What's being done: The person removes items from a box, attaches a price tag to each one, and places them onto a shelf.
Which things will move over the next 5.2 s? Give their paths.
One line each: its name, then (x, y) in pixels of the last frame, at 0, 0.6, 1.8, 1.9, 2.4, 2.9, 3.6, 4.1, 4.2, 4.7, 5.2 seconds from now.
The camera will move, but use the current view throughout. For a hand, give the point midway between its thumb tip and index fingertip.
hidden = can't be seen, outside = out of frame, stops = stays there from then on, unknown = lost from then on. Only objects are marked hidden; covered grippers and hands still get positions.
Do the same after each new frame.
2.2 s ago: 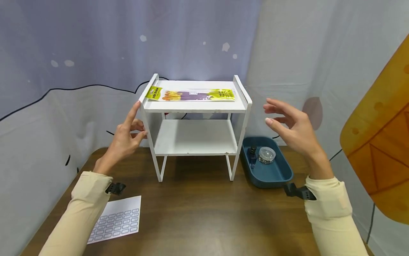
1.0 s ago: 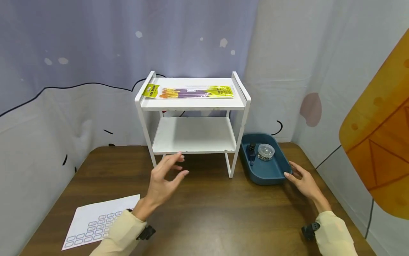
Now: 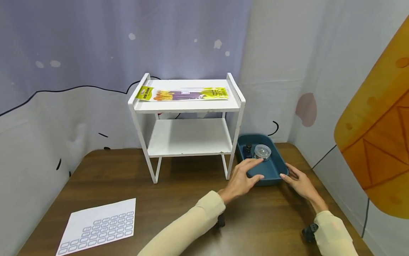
black perfume bottle: (248, 153) (248, 153) (248, 154) (249, 155) (250, 156) (253, 157) (261, 156) (268, 161) (267, 163) (258, 177) (227, 193)
left hand: (260, 167) (254, 153) (250, 150) (251, 151) (253, 153) (256, 154) (266, 151) (274, 157) (273, 161) (263, 175) (232, 191)

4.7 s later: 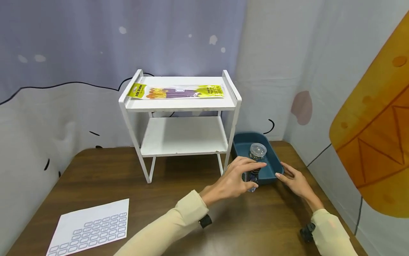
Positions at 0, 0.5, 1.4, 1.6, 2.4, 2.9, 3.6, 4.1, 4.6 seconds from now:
black perfume bottle: (254, 177) (223, 193) (194, 212) (192, 213) (189, 213) (188, 210) (185, 205) stops
left hand: (259, 174) (227, 191) (197, 208) (195, 210) (191, 211) (189, 207) (183, 201) (172, 198) (127, 194)

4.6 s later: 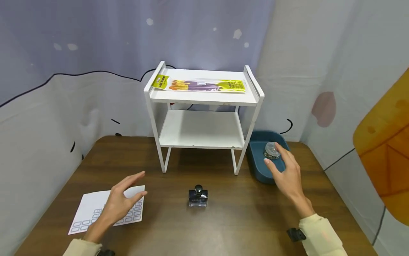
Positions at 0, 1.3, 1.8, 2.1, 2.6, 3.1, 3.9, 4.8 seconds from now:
left hand: (145, 182) (99, 209) (93, 206) (93, 202) (93, 188) unknown
right hand: (268, 150) (124, 227) (125, 230) unknown

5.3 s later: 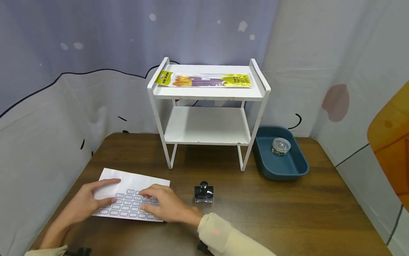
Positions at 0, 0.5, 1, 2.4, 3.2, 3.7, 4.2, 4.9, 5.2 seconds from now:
white sheet of price labels: (131, 196) (145, 198) (144, 201) (152, 203) (132, 199) stops
small white price sticker: hidden hidden hidden hidden (177, 190) (191, 195) (209, 190) (223, 184) (226, 184)
left hand: (119, 189) (134, 185) (145, 182) (150, 185) (122, 186) (113, 191) (122, 185) (188, 189) (199, 191)
right hand: (139, 199) (140, 196) (141, 199) (152, 202) (173, 189) (187, 192) (204, 187) (218, 183) (221, 183)

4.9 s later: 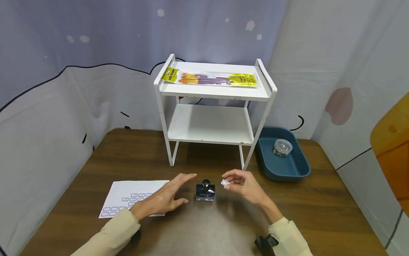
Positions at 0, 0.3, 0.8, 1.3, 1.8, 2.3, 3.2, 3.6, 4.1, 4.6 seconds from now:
small white price sticker: (226, 183) (228, 183) (229, 186) (224, 190) (218, 192) (212, 195) stops
left hand: (190, 187) (201, 190) (203, 187) (202, 183) (205, 185) (207, 186) stops
right hand: (221, 181) (223, 182) (224, 184) (221, 189) (214, 191) (211, 190) (211, 190) (211, 190) (213, 190) (214, 189)

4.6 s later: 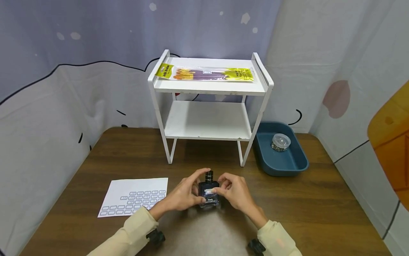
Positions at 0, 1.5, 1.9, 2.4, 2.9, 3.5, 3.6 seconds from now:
black perfume bottle: (208, 193) (208, 190) (209, 190) (209, 186) (205, 156) (194, 126) (194, 125)
small white price sticker: (210, 191) (209, 190) (209, 190) (209, 186) (205, 157) (193, 128) (193, 127)
left hand: (206, 184) (205, 183) (205, 183) (205, 177) (200, 149) (189, 121) (189, 120)
right hand: (213, 186) (251, 146) (253, 136) (253, 132) stops

